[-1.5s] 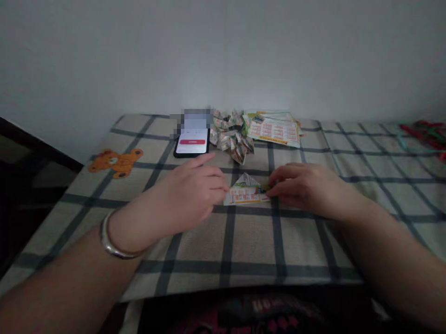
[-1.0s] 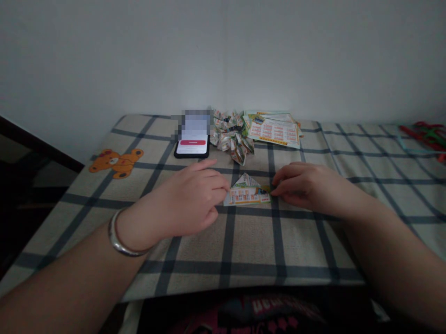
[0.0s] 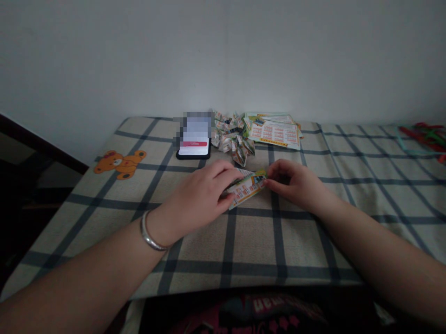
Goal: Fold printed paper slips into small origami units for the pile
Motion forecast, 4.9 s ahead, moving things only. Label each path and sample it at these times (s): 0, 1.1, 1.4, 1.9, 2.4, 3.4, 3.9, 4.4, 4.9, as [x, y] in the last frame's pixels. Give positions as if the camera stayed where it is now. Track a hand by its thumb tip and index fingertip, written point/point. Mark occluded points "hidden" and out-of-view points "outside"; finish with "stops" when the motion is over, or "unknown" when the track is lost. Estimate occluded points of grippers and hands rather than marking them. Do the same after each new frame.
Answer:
folded printed paper slip: [246, 187] [247, 193] [245, 193] [246, 199] [244, 199] [245, 195] [247, 191] stops
left hand: [231, 192]/[243, 177] [236, 193]/[236, 193] [232, 192]/[233, 193] [236, 199]/[240, 196] [232, 195]/[237, 195] [238, 201]/[239, 197] [239, 205]/[240, 197] [237, 203]/[240, 197] [245, 197]/[239, 197]
right hand: [262, 183]/[267, 180] [267, 199]/[263, 200] [264, 205]/[259, 204] [260, 203]/[253, 202] [258, 205]/[253, 203] [253, 204]/[257, 203] [252, 202]/[256, 202] [259, 199]/[262, 200] [257, 192]/[261, 195]

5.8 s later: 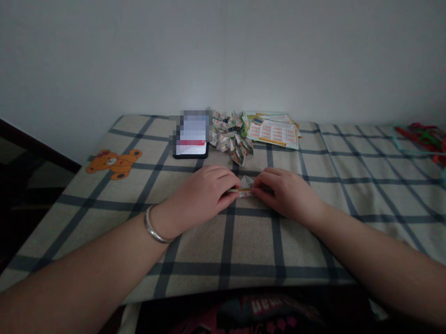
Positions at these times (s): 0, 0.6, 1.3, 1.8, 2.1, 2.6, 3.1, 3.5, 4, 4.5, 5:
left hand: [239, 194]/[239, 190] [237, 198]/[243, 195] [235, 202]/[245, 196] [236, 203]/[241, 200] [233, 200]/[238, 200] [228, 199]/[235, 201] [222, 196]/[234, 199] [220, 197]/[233, 199] [221, 197]/[226, 200] [237, 198]/[239, 185] [233, 197]/[246, 174]
right hand: [254, 190]/[256, 190] [255, 189]/[257, 189] [256, 194]/[252, 194] [255, 199]/[253, 199] [258, 198]/[253, 199] [265, 199]/[257, 200] [276, 199]/[268, 201] [281, 199]/[273, 200] [282, 197]/[276, 200] [273, 199]/[266, 200] [261, 195]/[254, 184]

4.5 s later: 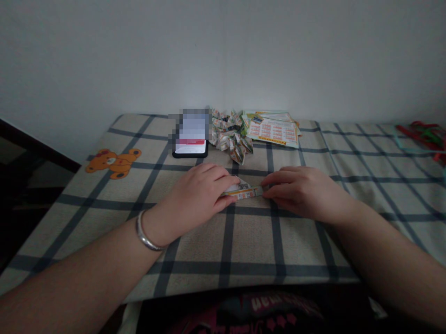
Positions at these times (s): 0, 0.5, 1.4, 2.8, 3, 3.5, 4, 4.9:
left hand: [236, 197]/[238, 184] [233, 196]/[245, 173] [237, 195]/[258, 174] [242, 194]/[233, 198] [243, 192]/[235, 195] stops
right hand: [273, 198]/[266, 199] [261, 194]/[253, 183] [261, 197]/[260, 195] [258, 191]/[260, 186] [261, 188]/[263, 188] [261, 188]/[257, 185] [257, 189]/[257, 186] [256, 191]/[256, 192]

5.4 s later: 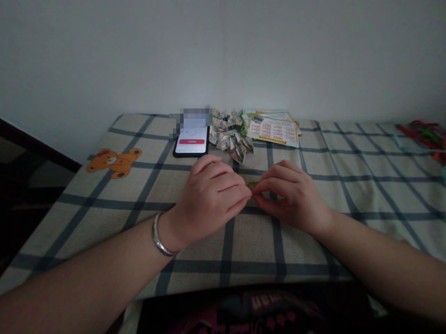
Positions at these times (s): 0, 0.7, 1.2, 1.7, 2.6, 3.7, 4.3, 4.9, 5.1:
left hand: [246, 194]/[247, 197] [247, 192]/[248, 198] [244, 191]/[245, 197] [243, 187]/[242, 192] [237, 184]/[236, 185] [232, 187]/[234, 188] [232, 189]/[234, 191] [234, 190]/[238, 187] [235, 189]/[239, 187]
right hand: [256, 193]/[256, 195] [256, 195]/[255, 196] [258, 192]/[259, 195] [255, 194]/[252, 192] [264, 186]/[263, 186] [264, 189]/[264, 186] [261, 190]/[264, 186] [260, 189]/[253, 187] [260, 189]/[256, 188]

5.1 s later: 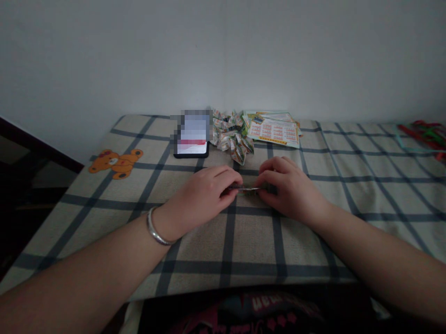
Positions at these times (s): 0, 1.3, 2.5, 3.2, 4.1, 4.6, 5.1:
left hand: [235, 189]/[239, 187] [235, 184]/[249, 179] [242, 192]/[248, 190] [236, 186]/[238, 187] [241, 190]/[237, 193] stops

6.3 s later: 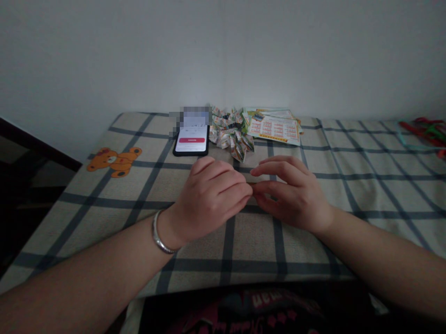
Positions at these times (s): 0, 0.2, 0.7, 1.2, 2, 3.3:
folded printed paper slip: [251, 186] [252, 187] [251, 188] [251, 188] [242, 177] [245, 181]
left hand: [246, 192]/[246, 194] [246, 192]/[244, 194] [243, 190]/[242, 194] [244, 191]/[241, 194] [225, 184]/[230, 171] [227, 186]/[229, 185]
right hand: [258, 193]/[255, 192] [256, 196]/[255, 197] [257, 192]/[256, 192] [260, 192]/[258, 194] [269, 182]/[266, 181] [266, 183]/[266, 183]

